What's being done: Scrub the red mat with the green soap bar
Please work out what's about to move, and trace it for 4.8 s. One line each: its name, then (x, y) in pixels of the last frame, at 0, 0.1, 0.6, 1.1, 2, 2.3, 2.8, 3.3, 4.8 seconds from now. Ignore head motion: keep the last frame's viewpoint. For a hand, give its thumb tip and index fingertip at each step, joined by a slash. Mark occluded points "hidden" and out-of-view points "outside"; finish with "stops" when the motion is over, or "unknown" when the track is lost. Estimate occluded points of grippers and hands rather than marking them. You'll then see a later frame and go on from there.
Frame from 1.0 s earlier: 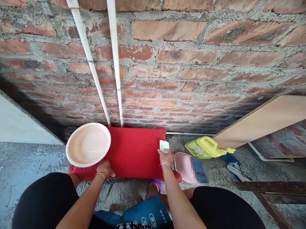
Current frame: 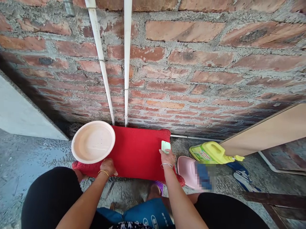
green soap bar: (166, 148) (156, 143) (132, 137) (153, 144) (161, 157) (144, 159) (146, 155) (171, 162) (144, 169)
right hand: (159, 149)/(163, 149) (151, 147)/(156, 146) (130, 143)/(132, 139) (148, 149)/(152, 147) (154, 161)/(157, 160) (144, 167)/(146, 161) (144, 162)/(147, 158) (164, 164)/(168, 164) (150, 181)/(147, 172)

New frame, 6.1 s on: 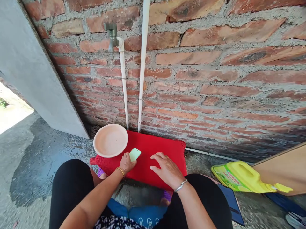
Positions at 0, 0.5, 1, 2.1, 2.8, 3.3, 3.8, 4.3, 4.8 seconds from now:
green soap bar: (134, 155) (132, 143) (133, 139) (135, 142) (141, 157) (130, 159) (125, 158) (130, 167) (132, 168)
left hand: (135, 162)/(130, 155) (134, 146)/(128, 141) (138, 143)/(131, 139) (140, 146)/(134, 141) (142, 164)/(138, 156) (133, 165)/(128, 157) (128, 163)/(122, 157) (131, 174)/(127, 164) (132, 176)/(128, 166)
right hand: (152, 167)/(149, 161) (159, 152)/(163, 147) (160, 157)/(165, 153) stops

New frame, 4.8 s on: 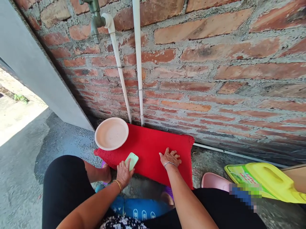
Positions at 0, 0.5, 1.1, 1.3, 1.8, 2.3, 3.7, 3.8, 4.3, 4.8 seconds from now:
green soap bar: (131, 162) (142, 165) (141, 154) (138, 151) (138, 147) (139, 146) (157, 166) (158, 166) (158, 163) (147, 151)
left hand: (131, 168)/(128, 159) (140, 172)/(137, 162) (142, 163)/(138, 153) (141, 159)/(137, 150) (142, 153)/(137, 146) (142, 152)/(137, 145) (152, 170)/(151, 159) (154, 171)/(153, 160) (154, 167)/(153, 156) (146, 158)/(144, 149)
right hand: (161, 152)/(168, 149) (161, 152)/(168, 149) (164, 153)/(169, 149) (172, 158)/(177, 154) (174, 164)/(177, 158) stops

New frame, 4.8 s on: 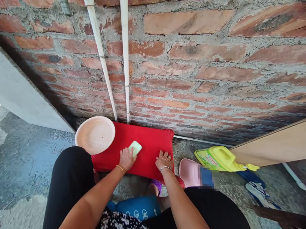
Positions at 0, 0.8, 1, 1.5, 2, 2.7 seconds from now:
green soap bar: (134, 149) (144, 167) (123, 146) (135, 156) (147, 160) (146, 145)
left hand: (134, 156)/(131, 147) (140, 172)/(139, 161) (127, 152)/(122, 146) (133, 164)/(131, 153) (145, 167)/(144, 154) (144, 153)/(142, 142)

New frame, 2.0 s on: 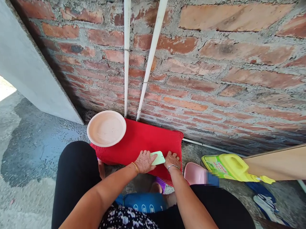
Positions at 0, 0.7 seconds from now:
green soap bar: (157, 158) (158, 144)
left hand: (154, 164)/(154, 152) (155, 151)/(153, 140)

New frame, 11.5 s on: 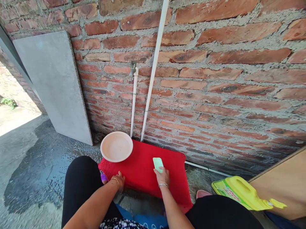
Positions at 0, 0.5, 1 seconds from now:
green soap bar: (158, 165) (173, 171) (157, 166)
right hand: (154, 169)/(157, 168) (168, 170)/(170, 173) (155, 171)/(158, 169)

